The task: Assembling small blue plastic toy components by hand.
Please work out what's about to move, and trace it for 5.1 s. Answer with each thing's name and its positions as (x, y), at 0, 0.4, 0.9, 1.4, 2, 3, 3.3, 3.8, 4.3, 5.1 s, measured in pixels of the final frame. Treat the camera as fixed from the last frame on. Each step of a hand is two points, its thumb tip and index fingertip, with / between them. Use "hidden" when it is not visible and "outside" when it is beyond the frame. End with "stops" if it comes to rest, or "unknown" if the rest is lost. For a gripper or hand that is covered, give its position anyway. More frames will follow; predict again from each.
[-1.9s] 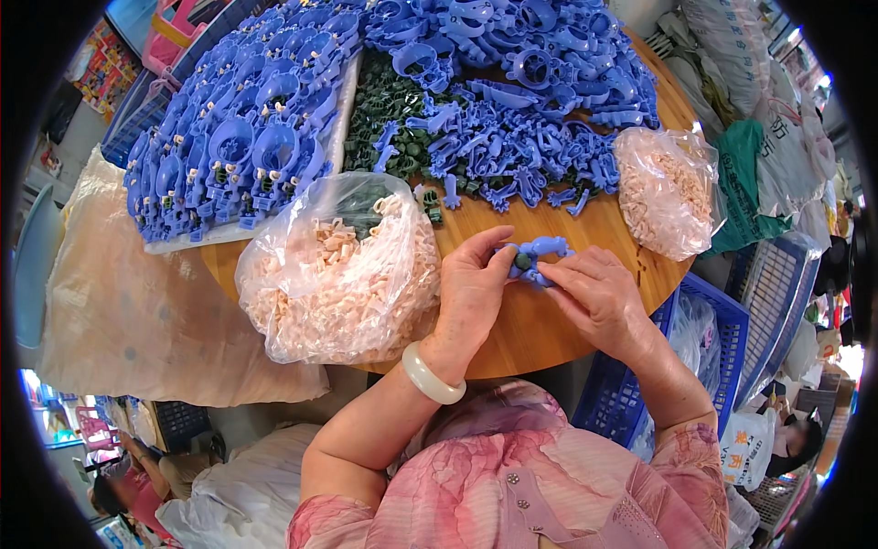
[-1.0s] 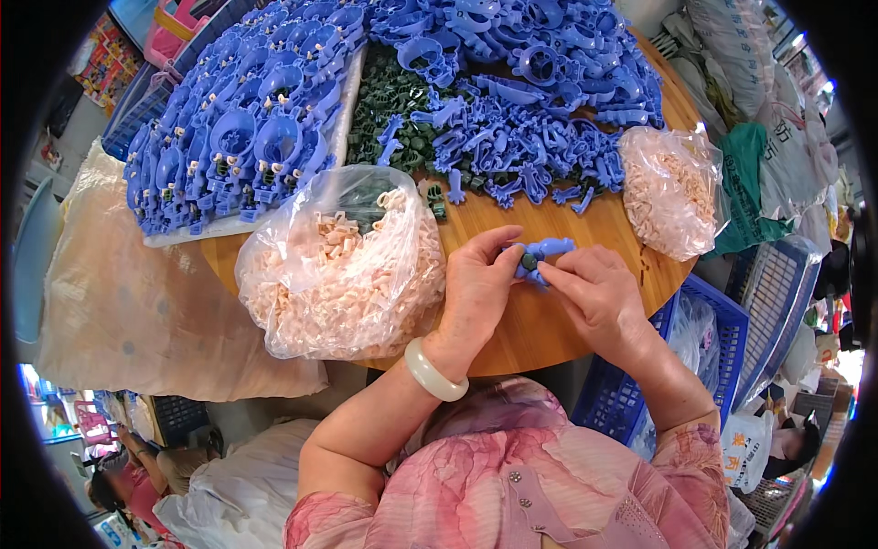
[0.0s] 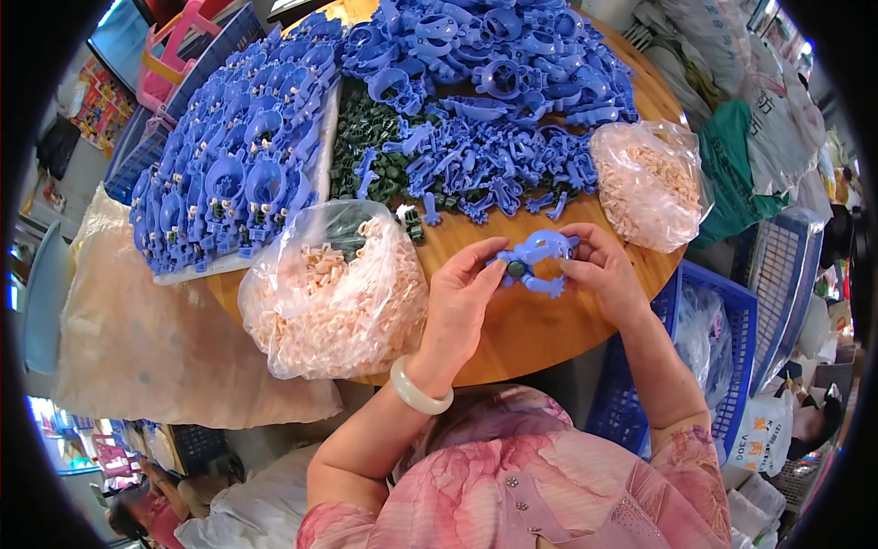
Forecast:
blue plastic toy shell with ring opening: (535, 258) (542, 261) (529, 250) (528, 251) (528, 257) (542, 259) (540, 246) (291, 105) (217, 130) (220, 125)
left hand: (496, 260)/(502, 239) (509, 269)/(516, 255) (500, 261)/(504, 247) (503, 261)/(506, 249) (508, 264)/(510, 254) (506, 275)/(507, 243) (498, 275)/(513, 224) (279, 159)/(256, 111) (223, 143)/(197, 127) (230, 131)/(210, 129)
right hand: (562, 263)/(558, 234) (570, 260)/(561, 234) (559, 291)/(559, 261) (549, 290)/(539, 270) (547, 290)/(544, 273) (572, 269)/(568, 237) (567, 271)/(572, 248) (559, 254)/(553, 237) (559, 250)/(555, 241) (558, 255)/(556, 249)

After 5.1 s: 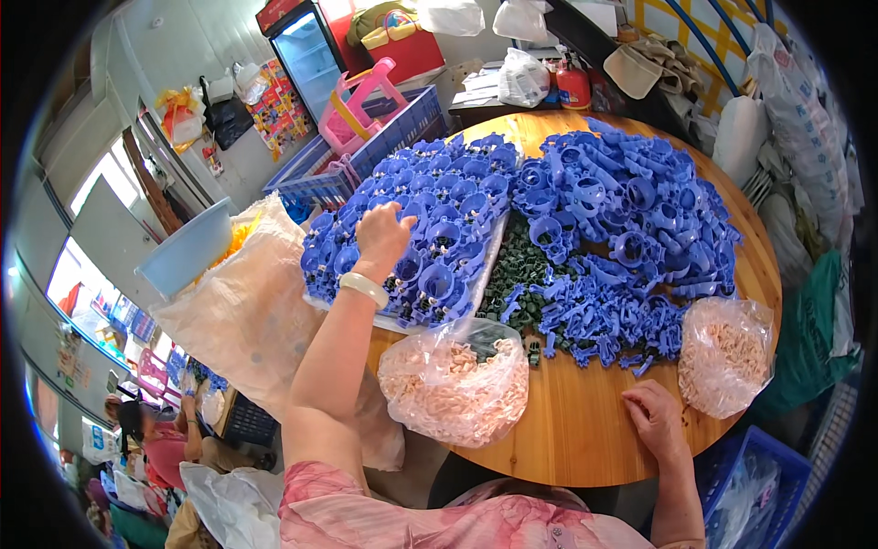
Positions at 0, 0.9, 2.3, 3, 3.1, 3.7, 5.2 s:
blue plastic toy shell with ring opening: hidden (635, 273) (543, 430) (545, 414) (547, 415) (554, 407) (563, 408)
small dark green plastic insert: hidden hidden hidden hidden hidden (603, 401) (557, 434)
left hand: (416, 221)/(399, 212) (622, 269)/(622, 278) (531, 446)/(552, 424) (535, 427)/(554, 406) (535, 427)/(555, 407) (544, 420)/(560, 394) (546, 423)/(568, 397)
right hand: (631, 402)/(630, 397) (634, 396)/(635, 382) (538, 366)/(528, 349) (601, 403)/(602, 395) (602, 402)/(604, 395) (606, 411)/(609, 404) (568, 449)/(565, 435)

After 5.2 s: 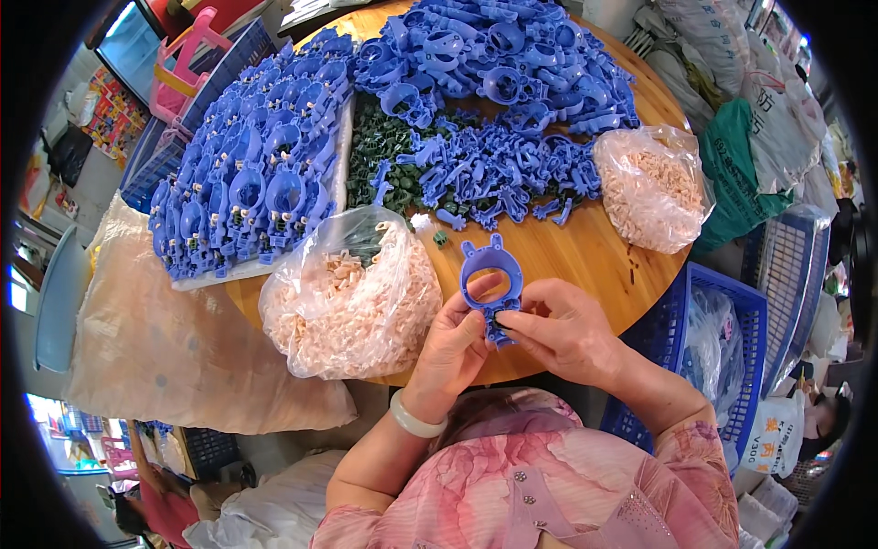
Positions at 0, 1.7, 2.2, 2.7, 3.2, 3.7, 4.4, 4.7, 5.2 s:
blue plastic toy shell with ring opening: (491, 288) (497, 298) (487, 302) (481, 310) (481, 319) (485, 323) (481, 315) (481, 314) (489, 315)
small pale pink plastic link: hidden (402, 235) (503, 320) (496, 335) (497, 339) (498, 344) (495, 339) (495, 342) (489, 337)
left hand: (478, 314)/(492, 274) (486, 316)/(502, 279) (488, 334)/(490, 279) (496, 348)/(482, 287) (501, 357)/(479, 292) (508, 356)/(482, 291) (502, 356)/(479, 291) (494, 359)/(480, 292) (507, 358)/(487, 295)
right hand: (518, 336)/(507, 321) (426, 240)/(412, 239) (523, 328)/(517, 318) (512, 339)/(501, 317) (507, 347)/(498, 331) (514, 349)/(512, 335) (511, 345)/(516, 338) (510, 339)/(512, 331) (512, 346)/(514, 341)

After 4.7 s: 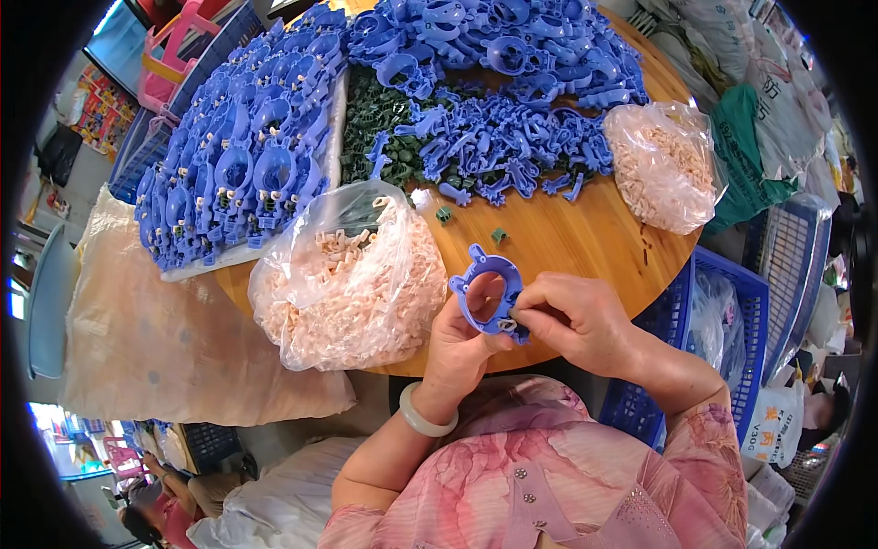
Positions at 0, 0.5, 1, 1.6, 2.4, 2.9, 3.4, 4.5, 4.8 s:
blue plastic toy shell with ring opening: (490, 295) (498, 296) (482, 291) (486, 286) (487, 280) (489, 291) hidden (494, 293) (514, 293)
small pale pink plastic link: (506, 325) (499, 320) (491, 315) (496, 313) (497, 307) (503, 316) hidden (508, 322) (498, 317)
small pale pink plastic link: hidden hidden hidden hidden (557, 264) (524, 291) (500, 293) (517, 305) (524, 316)
left hand: (505, 344)/(487, 271) (518, 342)/(495, 274) (491, 323)/(481, 268) (491, 319)/(486, 267) (489, 313)/(487, 261) (507, 331)/(482, 265) unknown
right hand: (523, 322)/(525, 314) (524, 330)/(526, 325) (651, 166)/(647, 163) (662, 148)/(658, 147) (572, 264)/(562, 259) (539, 295)/(536, 280) (533, 316)/(518, 298) (527, 306)/(528, 302) (522, 264)/(521, 244)

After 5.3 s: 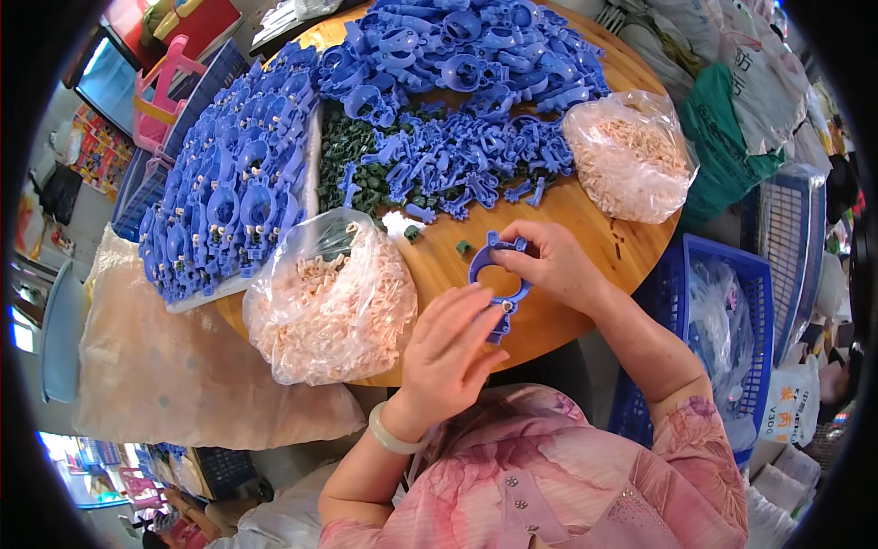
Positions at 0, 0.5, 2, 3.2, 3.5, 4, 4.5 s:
small dark green plastic insert: (478, 317) (479, 301) (473, 296) stops
small blue plastic toy arm: hidden hidden (534, 216) (548, 236) (544, 253) (543, 264) (546, 248)
left hand: (496, 346)/(494, 308) (468, 299)/(465, 268) (454, 288)/(458, 263) stops
right hand: (498, 256)/(499, 253) (513, 271)/(505, 255) (552, 236)/(548, 227) (552, 257)/(540, 223) (551, 267)/(540, 240) (560, 255)/(538, 249) (558, 261)/(539, 240)

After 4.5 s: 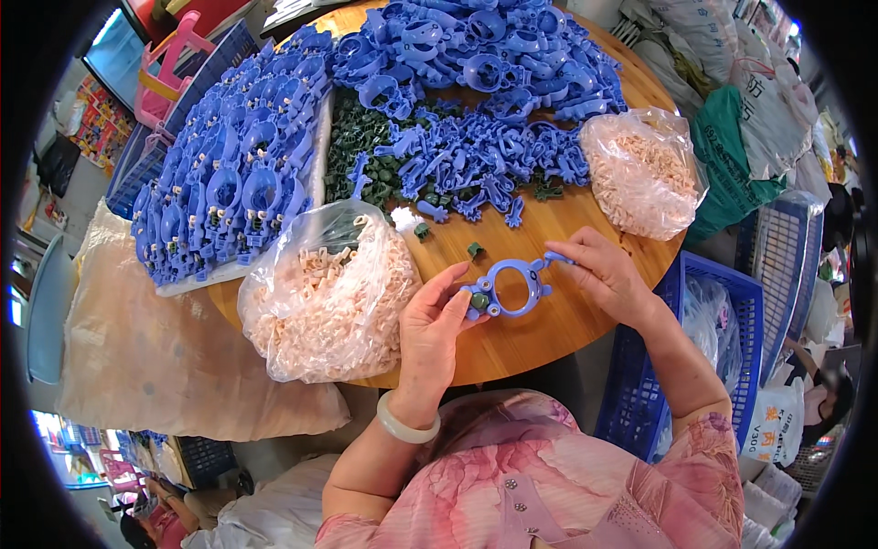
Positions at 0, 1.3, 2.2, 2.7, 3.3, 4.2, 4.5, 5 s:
blue plastic toy shell with ring opening: (505, 290) (506, 303) (509, 308) (511, 311) (510, 314) (513, 295) (511, 293) (506, 293)
small dark green plastic insert: (479, 301) (490, 305) (493, 307) (496, 310) (496, 312) (488, 299) (487, 299) (480, 299)
small blue plastic toy arm: (557, 257) (504, 283) (509, 287) (512, 292) (513, 295) (504, 278) (503, 278) (497, 277)
small blue plastic toy arm: hidden hidden hidden hidden hidden (530, 213) (550, 256) (570, 229)
left hand: (461, 292)/(463, 266) (476, 292)/(476, 264) (482, 295)/(479, 261) (486, 298)/(482, 264) (488, 300)/(485, 265) (473, 290)/(473, 263) (472, 290)/(472, 262) (464, 289)/(466, 262)
right hand: (568, 271)/(550, 248) (524, 293)/(504, 269) (532, 293)/(511, 276) (530, 294)/(514, 280) (529, 299)/(518, 286) (535, 232)/(541, 223) (564, 256)/(563, 252) (579, 249)/(582, 235)

